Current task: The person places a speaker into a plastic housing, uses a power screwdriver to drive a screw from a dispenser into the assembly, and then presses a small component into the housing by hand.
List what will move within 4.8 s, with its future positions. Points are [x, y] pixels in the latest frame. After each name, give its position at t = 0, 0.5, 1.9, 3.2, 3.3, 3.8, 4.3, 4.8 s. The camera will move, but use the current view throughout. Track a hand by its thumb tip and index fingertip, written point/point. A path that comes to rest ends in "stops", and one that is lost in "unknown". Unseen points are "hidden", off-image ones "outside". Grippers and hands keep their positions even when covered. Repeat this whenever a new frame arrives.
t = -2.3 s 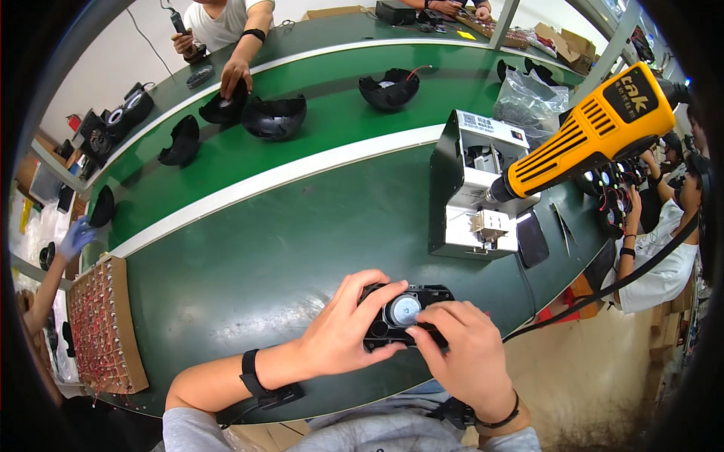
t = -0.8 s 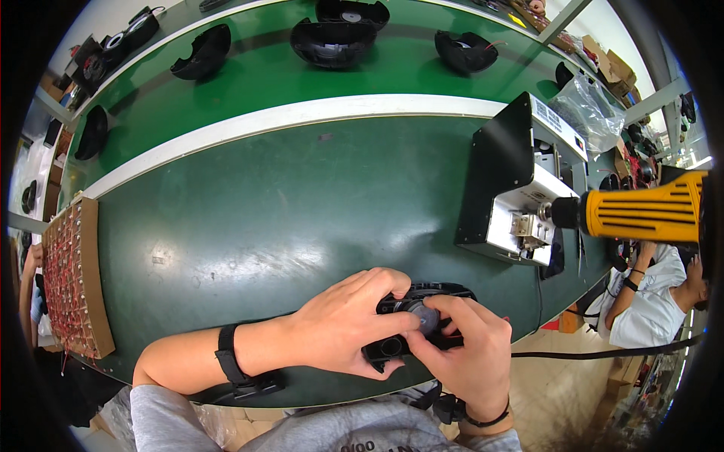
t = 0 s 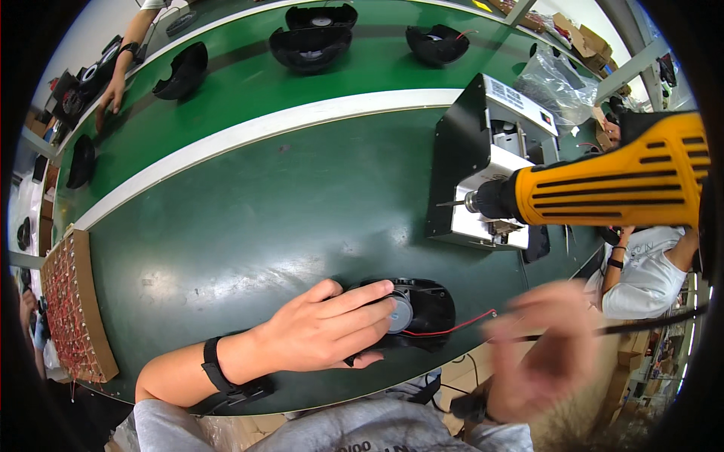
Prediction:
yellow power screwdriver: [605, 186] [605, 186] [605, 186] [605, 186] [605, 186] [661, 243] [648, 217] [632, 325]
left hand: [377, 347]/[381, 323] [376, 349]/[384, 320] [376, 358]/[393, 299] [372, 349]/[374, 320] [374, 349]/[377, 321] [377, 350]/[390, 329] [372, 340]/[386, 328] [377, 339]/[391, 322]
right hand: [492, 322]/[540, 296] [400, 325]/[417, 313] [386, 328]/[416, 313] [502, 296]/[543, 255] [530, 287]/[568, 242] [649, 228]/[651, 140] [606, 183]/[623, 174] [627, 337]/[662, 257]

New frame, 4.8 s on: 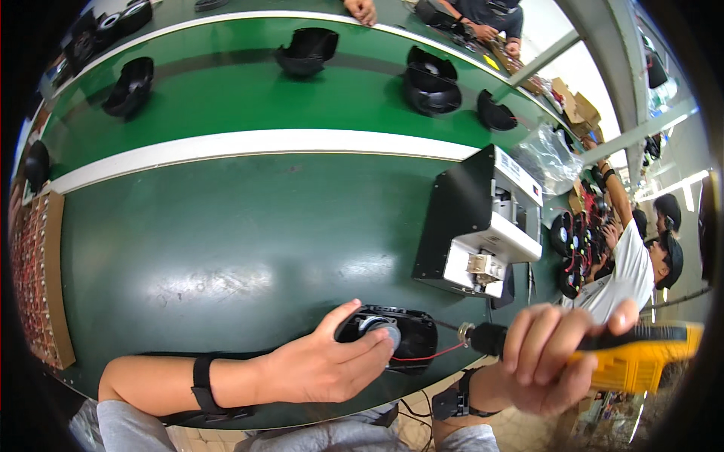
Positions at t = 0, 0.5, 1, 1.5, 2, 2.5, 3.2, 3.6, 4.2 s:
round silver speaker with red wire: [384, 333] [385, 335] [385, 337] [383, 335] [376, 333] [375, 326] [367, 318] [371, 320] [372, 321]
black plastic housing: [387, 338] [392, 342] [392, 343] [390, 341] [383, 340] [378, 330] [370, 321] stops
yellow power screwdriver: [594, 354] [524, 369] [509, 362] [509, 365] [468, 354] [619, 320] [601, 323] [559, 376] [521, 372]
left hand: [361, 366]/[376, 351] [366, 372]/[382, 356] [367, 377]/[377, 360] [364, 376]/[376, 360] [359, 377]/[374, 359] [357, 357]/[374, 344] [351, 349]/[364, 339] [355, 352]/[373, 338] [352, 359]/[373, 340]
right hand: [592, 359]/[616, 312] [552, 353]/[458, 394] [528, 357]/[440, 402] [485, 368]/[455, 386] [408, 396]/[438, 338] [609, 298]/[631, 269] [587, 307]/[609, 268] [529, 389]/[572, 340] [480, 383]/[520, 345]

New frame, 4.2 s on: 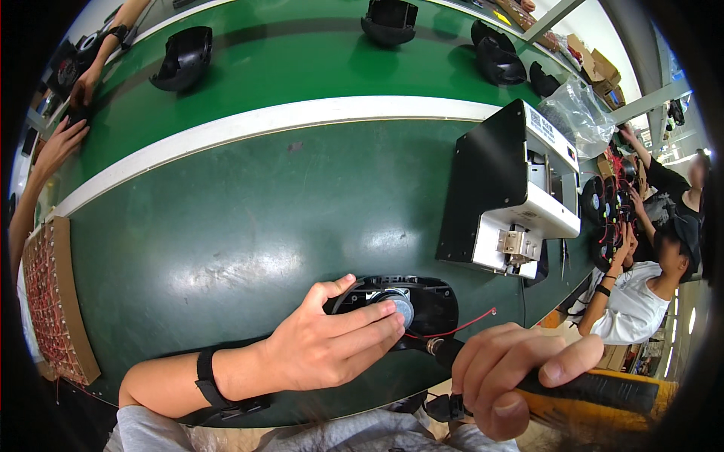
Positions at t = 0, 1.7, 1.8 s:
yellow power screwdriver: [557, 388] [544, 392] [543, 395]
right hand: [509, 408]/[560, 357] [453, 412]/[512, 379] [461, 407]/[512, 380]

